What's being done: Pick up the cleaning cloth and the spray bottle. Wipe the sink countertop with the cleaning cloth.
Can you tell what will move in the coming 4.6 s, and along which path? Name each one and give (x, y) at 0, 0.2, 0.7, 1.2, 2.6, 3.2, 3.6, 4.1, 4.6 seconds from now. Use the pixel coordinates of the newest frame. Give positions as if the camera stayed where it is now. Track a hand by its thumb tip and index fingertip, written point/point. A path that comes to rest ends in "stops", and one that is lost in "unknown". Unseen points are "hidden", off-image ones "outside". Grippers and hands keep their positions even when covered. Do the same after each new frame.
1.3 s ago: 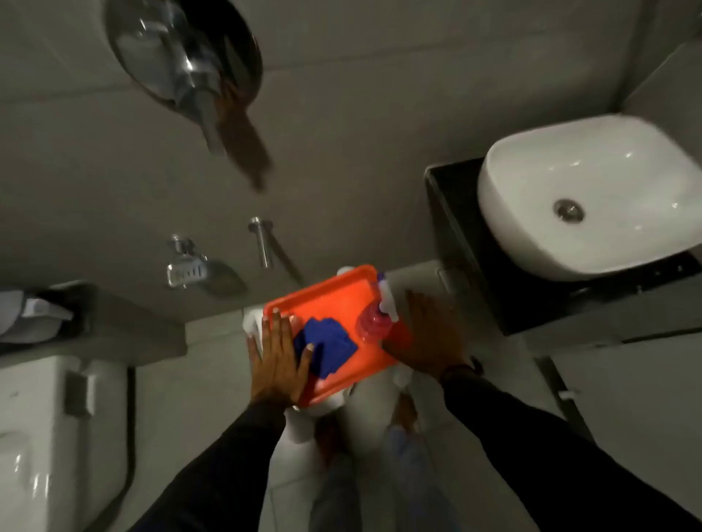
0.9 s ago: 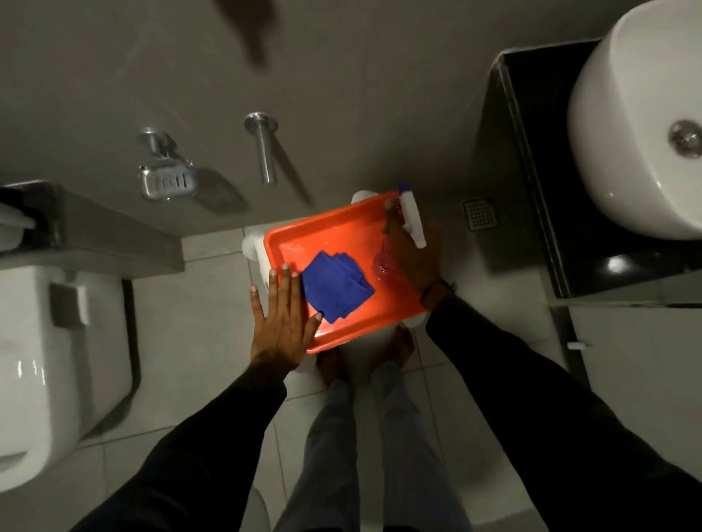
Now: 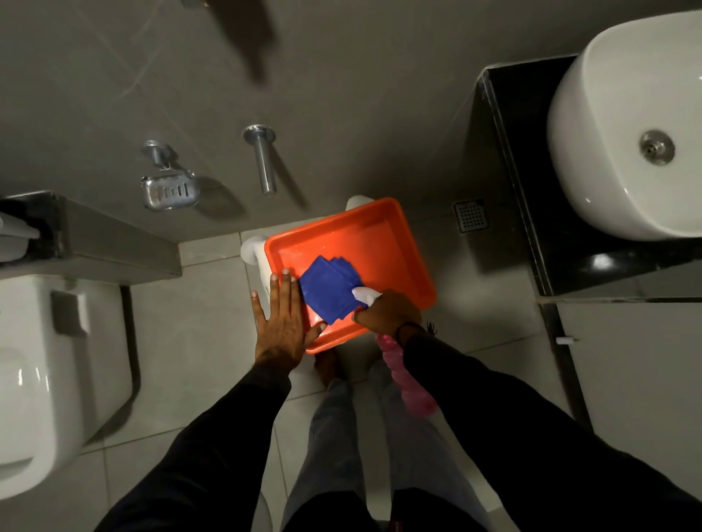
blue cleaning cloth: (331, 289) (331, 289) (331, 289) (342, 289) (597, 284) (604, 265) (626, 270) outside outside
pink spray bottle: (396, 356) (407, 319) (391, 250) (402, 248) stops
left hand: (328, 322)/(294, 278) (329, 322)/(294, 278) (332, 325)/(295, 279) (330, 290)/(316, 256) (594, 279)/(573, 269) (600, 188)/(581, 181) (656, 157)/(640, 117) (656, 156)/(628, 118) (659, 157)/(633, 114)
right hand: (354, 307)/(360, 286) (367, 264)/(370, 243) (384, 234)/(398, 234) (347, 301)/(368, 281) (627, 284)/(641, 296) (591, 308)/(595, 258) (641, 304)/(622, 261) outside outside

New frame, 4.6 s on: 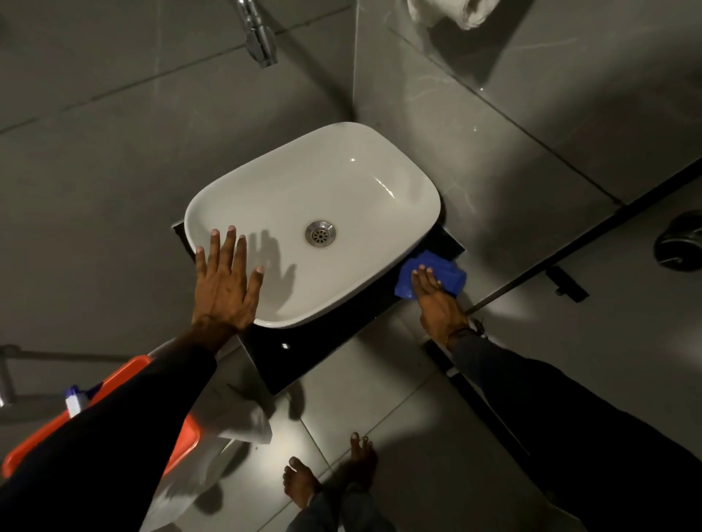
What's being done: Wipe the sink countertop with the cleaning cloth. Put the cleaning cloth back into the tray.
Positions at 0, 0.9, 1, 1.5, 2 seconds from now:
blue cleaning cloth: (430, 277) (304, 374) (303, 375) (199, 465) (94, 484)
left hand: (256, 268)/(236, 241) (288, 392)/(284, 399) (288, 395)/(283, 399) (183, 475)/(186, 474) (63, 498)/(64, 490)
right hand: (429, 304)/(416, 270) (316, 368)/(335, 353) (309, 376)/(326, 360) (202, 468)/(218, 446) (108, 485)/(119, 477)

